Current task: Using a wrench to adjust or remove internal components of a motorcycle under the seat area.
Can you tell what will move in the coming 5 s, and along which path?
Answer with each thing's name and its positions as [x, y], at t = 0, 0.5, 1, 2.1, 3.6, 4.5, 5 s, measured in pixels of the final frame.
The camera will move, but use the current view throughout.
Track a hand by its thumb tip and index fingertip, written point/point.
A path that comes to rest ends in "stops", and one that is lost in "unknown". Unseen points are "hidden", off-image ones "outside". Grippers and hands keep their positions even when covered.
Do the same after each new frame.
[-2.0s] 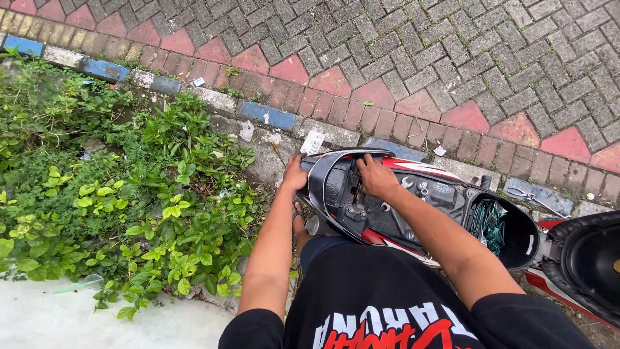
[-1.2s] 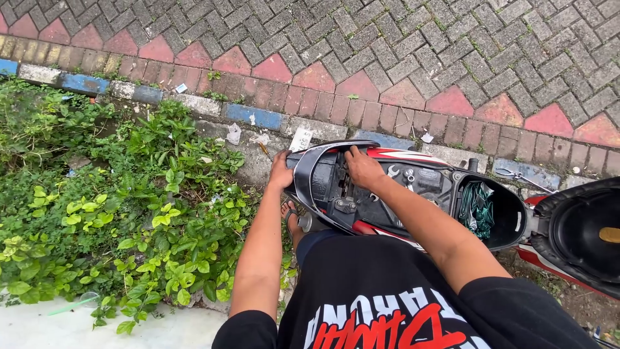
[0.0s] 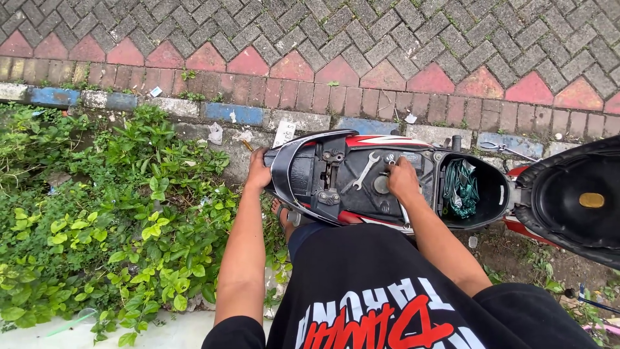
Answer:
left hand: [284, 166]/[271, 149] [284, 167]/[271, 149] [283, 167]/[271, 150] [284, 167]/[272, 151] [280, 183]/[275, 178] stops
right hand: [392, 175]/[389, 174] [391, 170]/[387, 167] [397, 180]/[399, 177] [346, 162]/[342, 157] [342, 160]/[341, 156] stops

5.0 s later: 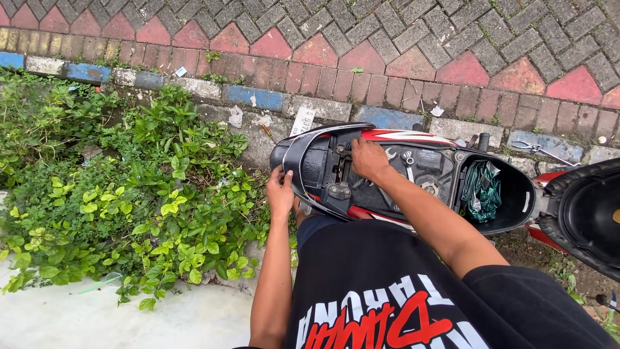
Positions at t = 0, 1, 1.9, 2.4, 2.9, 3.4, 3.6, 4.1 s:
silver ring wrench: [411, 176] [411, 176] [411, 176] [411, 176] [411, 176] [411, 176] [419, 194] [401, 196]
left hand: [289, 174]/[285, 166] [289, 175]/[285, 166] [289, 175]/[285, 167] [290, 176]/[286, 167] [296, 181]/[285, 174] [300, 178]/[279, 170] [300, 185]/[284, 176] [307, 203]/[296, 195]
right hand: [353, 157]/[357, 151] [353, 157]/[360, 156] [343, 156]/[346, 145] [340, 151]/[339, 145] [397, 168]/[402, 176] [411, 201]/[419, 199] [411, 198]/[417, 198] [389, 170]/[394, 164]

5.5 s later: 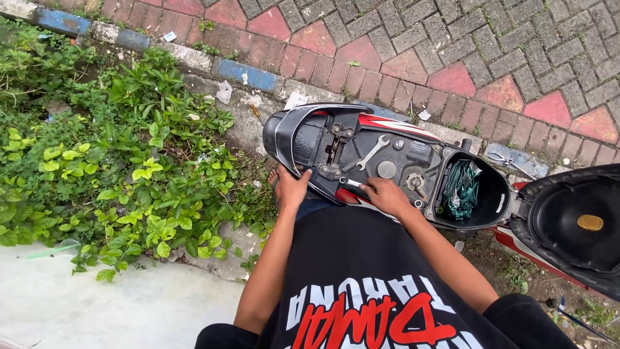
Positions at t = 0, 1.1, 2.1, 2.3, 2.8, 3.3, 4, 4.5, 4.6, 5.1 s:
silver ring wrench: [373, 192] [363, 149] [358, 143] [352, 137] [360, 182] [367, 154] [360, 182] [354, 189] stops
right hand: [364, 186]/[369, 191] [353, 164]/[357, 161] [349, 165]/[359, 160] [347, 163]/[353, 157] [355, 180]/[360, 191] [352, 167]/[365, 167] [352, 178]/[361, 186] [352, 181]/[357, 198] [351, 182]/[356, 199] [352, 186]/[362, 199]

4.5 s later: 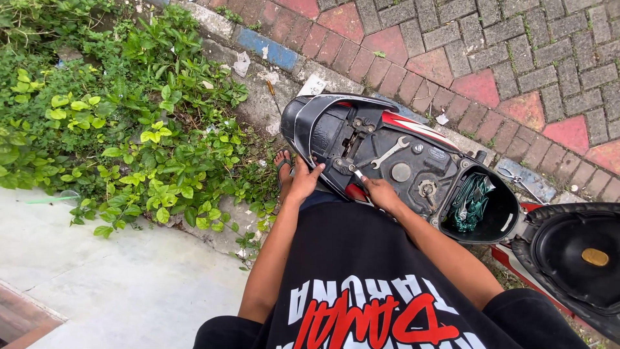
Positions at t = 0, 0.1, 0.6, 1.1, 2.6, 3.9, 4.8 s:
silver ring wrench: [374, 190] [373, 190] [377, 194] [399, 147] [377, 190] [365, 185] [374, 135]
right hand: [364, 177]/[366, 194] [363, 178]/[365, 195] [365, 183]/[372, 197] [371, 162]/[376, 158] [363, 176]/[366, 187] [348, 168]/[350, 178] [348, 158]/[359, 153]

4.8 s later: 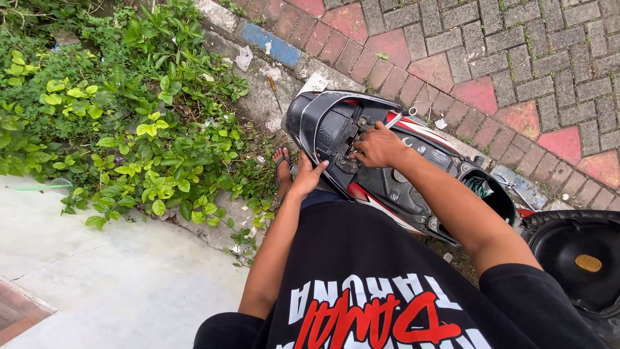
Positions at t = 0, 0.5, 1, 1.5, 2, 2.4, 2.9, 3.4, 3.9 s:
silver ring wrench: [380, 135] [377, 132] [365, 185] [387, 159] [381, 140] [384, 166] [387, 151] [374, 182] [383, 140]
right hand: [353, 157]/[364, 152] [352, 157]/[361, 152] [351, 167]/[350, 178] [359, 162]/[369, 165] [353, 158]/[361, 156] [355, 163]/[364, 165] [355, 159]/[363, 161] [358, 170]/[365, 182] [352, 161]/[365, 157]

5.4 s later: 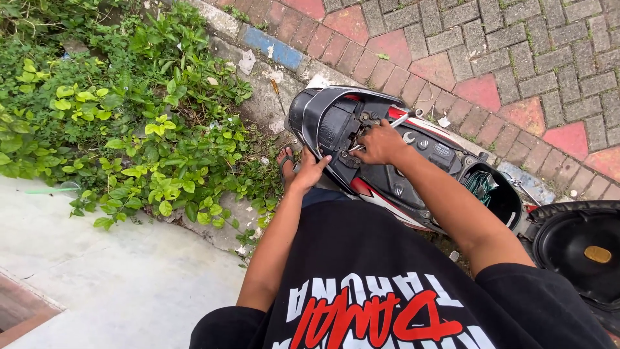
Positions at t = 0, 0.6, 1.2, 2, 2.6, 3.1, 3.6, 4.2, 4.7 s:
silver ring wrench: [383, 133] [376, 124] [368, 180] [381, 128] [374, 172] [381, 159] [380, 131] [374, 180] [385, 143]
right hand: [353, 154]/[365, 149] [352, 154]/[362, 147] [349, 165]/[356, 180] [355, 156]/[367, 150] [352, 157]/[360, 169] [354, 166]/[368, 169] [353, 156]/[365, 152] [361, 161]/[365, 179] [353, 158]/[367, 158]

